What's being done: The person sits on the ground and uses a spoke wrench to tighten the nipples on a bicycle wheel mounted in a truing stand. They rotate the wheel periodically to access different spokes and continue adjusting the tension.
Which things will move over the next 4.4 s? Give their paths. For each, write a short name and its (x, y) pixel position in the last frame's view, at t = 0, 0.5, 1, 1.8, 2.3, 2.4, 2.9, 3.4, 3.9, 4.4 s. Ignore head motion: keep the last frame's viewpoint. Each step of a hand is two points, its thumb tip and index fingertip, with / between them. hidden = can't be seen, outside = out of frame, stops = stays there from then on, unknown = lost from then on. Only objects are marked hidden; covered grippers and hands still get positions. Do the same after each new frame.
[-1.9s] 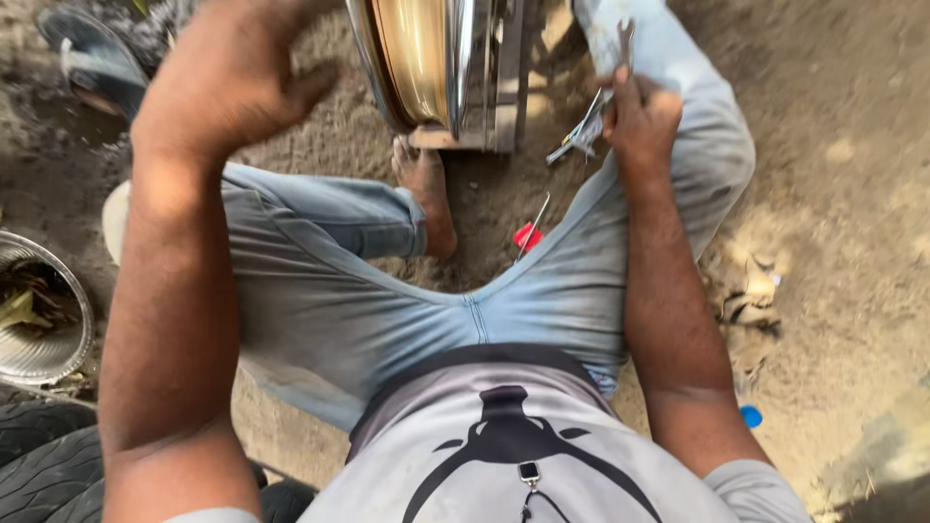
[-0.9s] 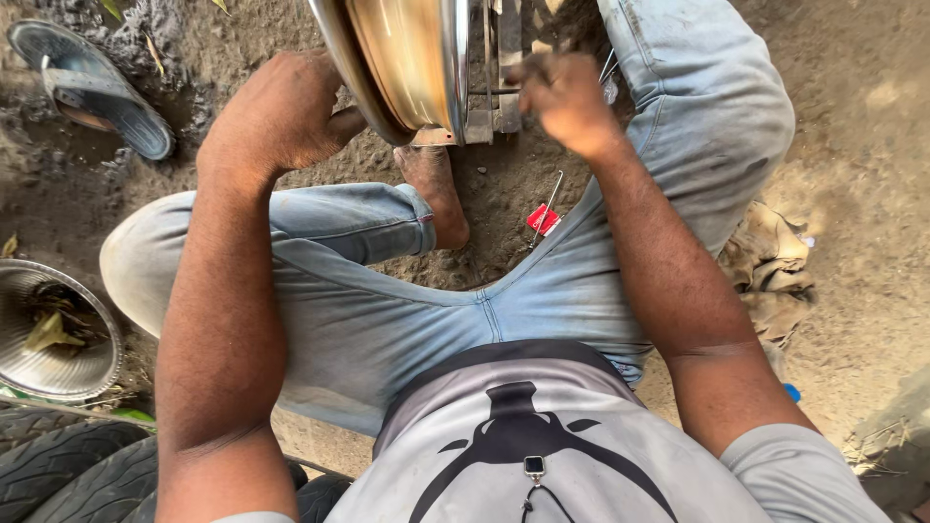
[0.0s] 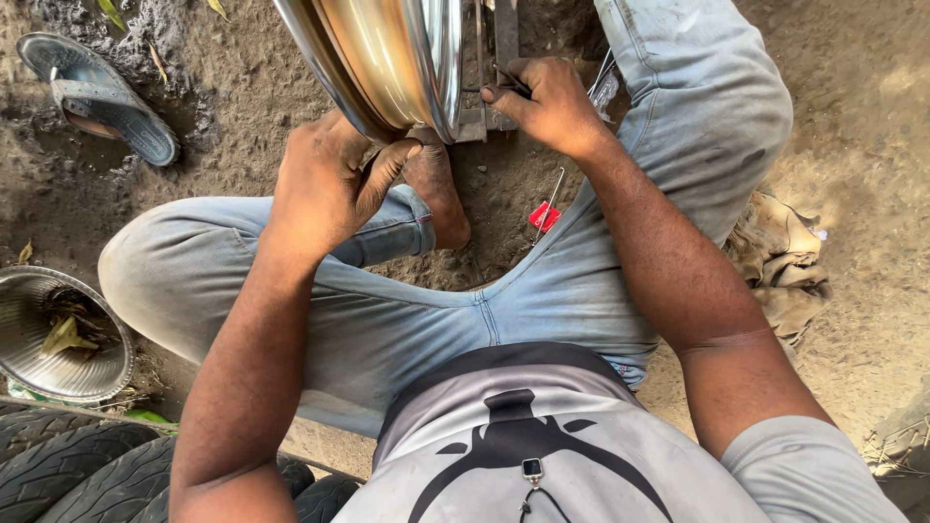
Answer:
chrome spoked wheel rim: (381, 55) (352, 49) (382, 41) (353, 43) (391, 7) outside outside outside outside outside
small metal spoke wrench: (511, 81) (501, 82) (514, 78) (507, 81) (541, 57) (509, 46) outside hidden hidden hidden
left hand: (416, 144)/(402, 128) (396, 139)/(388, 128) (403, 119)/(362, 72) (419, 136)/(411, 111) (402, 78)/(395, 65) (419, 38)/(411, 35) outside outside outside outside
right hand: (485, 96)/(504, 99) (476, 96)/(497, 103) (489, 91)/(511, 99) (481, 91)/(507, 98) (521, 63)/(527, 39) (509, 58)/(507, 33) outside unknown

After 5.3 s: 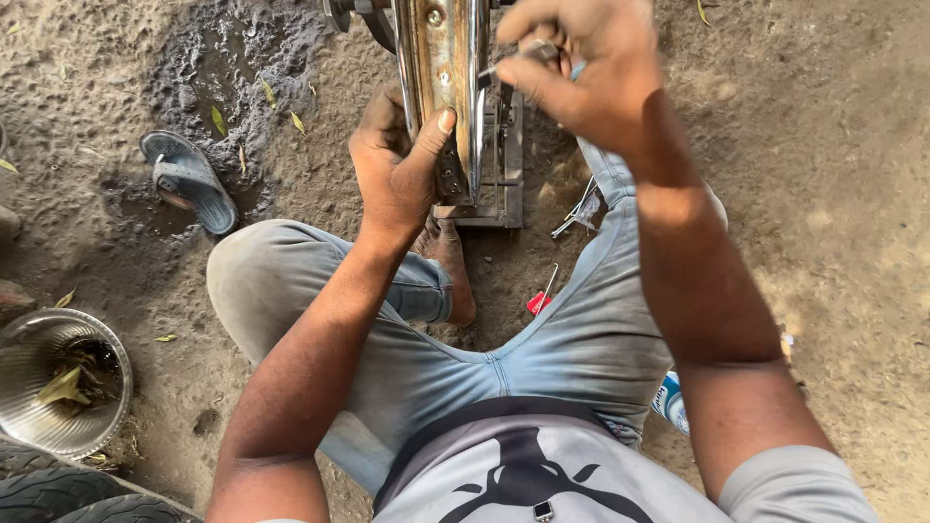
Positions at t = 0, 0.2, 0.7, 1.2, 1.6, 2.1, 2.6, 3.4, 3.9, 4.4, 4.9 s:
chrome spoked wheel rim: (442, 73) (455, 63) (464, 29) (460, 32) (459, 50) outside (447, 18) (408, 164) (410, 164) (431, 157) (432, 157)
small metal spoke wrench: (520, 57) (521, 49) (517, 45) (515, 41) (526, 88) (536, 129) (568, 191) (545, 197) (530, 200) (528, 198) (536, 194)
left hand: (446, 118)/(436, 95) (453, 111)/(438, 95) (457, 100)/(439, 78) (457, 107)/(445, 90) (450, 109)/(435, 99) (442, 60)/outside outside (408, 232)/(403, 214) (417, 237)/(415, 214) (450, 240)/(439, 205) (450, 237)/(442, 206)
right hand: (499, 64)/(509, 43) (493, 60)/(509, 40) (494, 122)/(496, 121) (511, 68)/(522, 43) (477, 106)/(505, 84) (556, 128)/(568, 146) (588, 187)/(587, 192) (593, 154)/(592, 152) (511, 203)/(519, 214) (501, 204)/(516, 211) (515, 189)/(532, 222)

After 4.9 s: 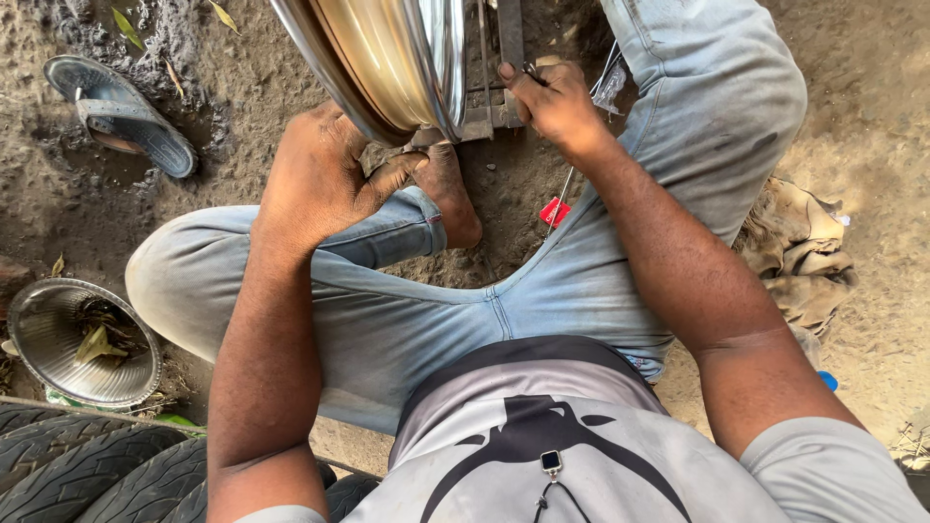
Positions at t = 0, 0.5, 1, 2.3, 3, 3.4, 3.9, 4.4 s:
small metal spoke wrench: (532, 74) (530, 76) (525, 77) (515, 87) stops
left hand: (421, 167)/(404, 127) (430, 160)/(413, 122) (428, 161)/(410, 129) (425, 153)/(411, 133) (355, 119)/(267, 30) (403, 131)/(357, 91) (399, 115)/(385, 82) (428, 149)/(413, 126)
right hand: (505, 71)/(529, 113) (496, 84)/(507, 100) (504, 80)/(507, 98) (491, 96)/(515, 108) (488, 97)/(505, 103) (489, 99)/(518, 109) stops

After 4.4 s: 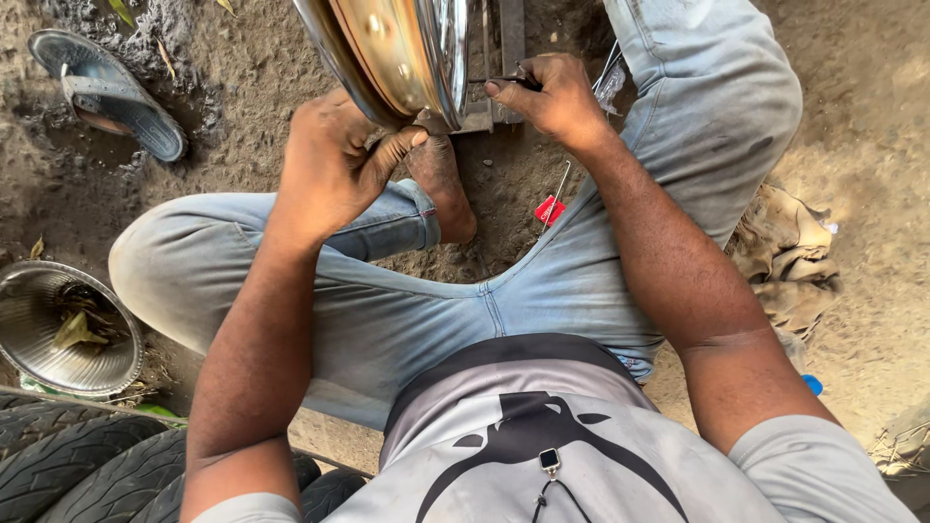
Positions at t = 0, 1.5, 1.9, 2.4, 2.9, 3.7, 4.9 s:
chrome spoked wheel rim: (389, 55) outside outside outside outside outside outside
small metal spoke wrench: (511, 80) hidden outside outside outside outside hidden
left hand: (426, 139)/(411, 115) (394, 34)/outside (402, 31)/outside (399, 33)/(381, 3) (393, 13)/outside (378, 2)/outside outside
right hand: (490, 89)/(520, 104) (457, 2)/outside outside outside outside outside outside

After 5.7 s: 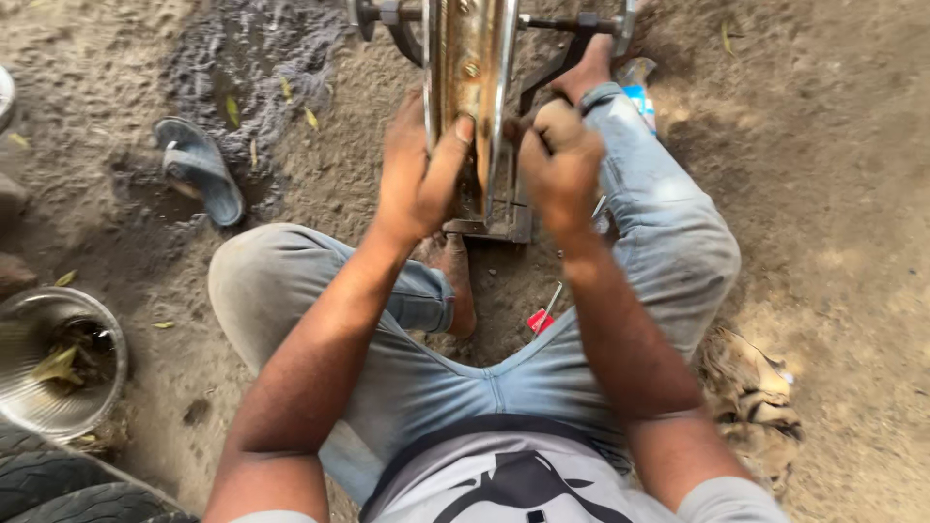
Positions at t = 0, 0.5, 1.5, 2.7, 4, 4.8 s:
chrome spoked wheel rim: (469, 80) (470, 75) hidden (440, 185) (452, 184) (455, 186)
small metal spoke wrench: (517, 128) hidden hidden (533, 214) stops
right hand: (525, 126)/(532, 137) (545, 87)/(556, 106) (601, 185)/(593, 195) (503, 217)/(519, 216) (505, 215)/(529, 227) (506, 216)/(527, 227)

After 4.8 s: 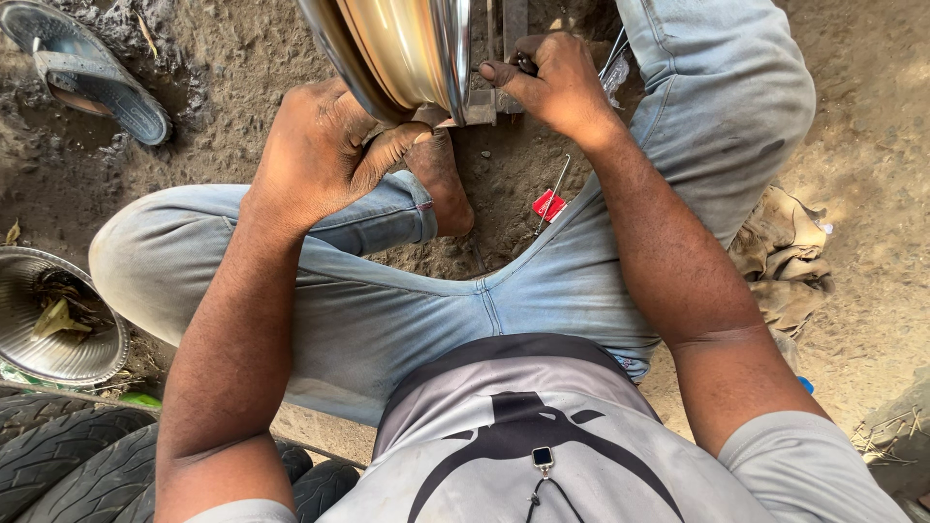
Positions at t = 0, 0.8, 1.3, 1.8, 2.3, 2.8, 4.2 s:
chrome spoked wheel rim: (392, 51) (411, 58) (395, 58) (395, 55) (391, 56) (390, 57) (379, 46)
left hand: (426, 144)/(410, 111) (430, 132)/(421, 104) (345, 104)/(256, 4) (400, 110)/(350, 42) (410, 114)/(363, 53) (414, 118)/(372, 61) (428, 128)/(411, 115)
right hand: (484, 74)/(514, 85) (486, 66)/(505, 67) (482, 70)/(511, 75) (481, 70)/(522, 82) (481, 72)/(523, 86) (480, 71)/(520, 84) (479, 71)/(513, 79)

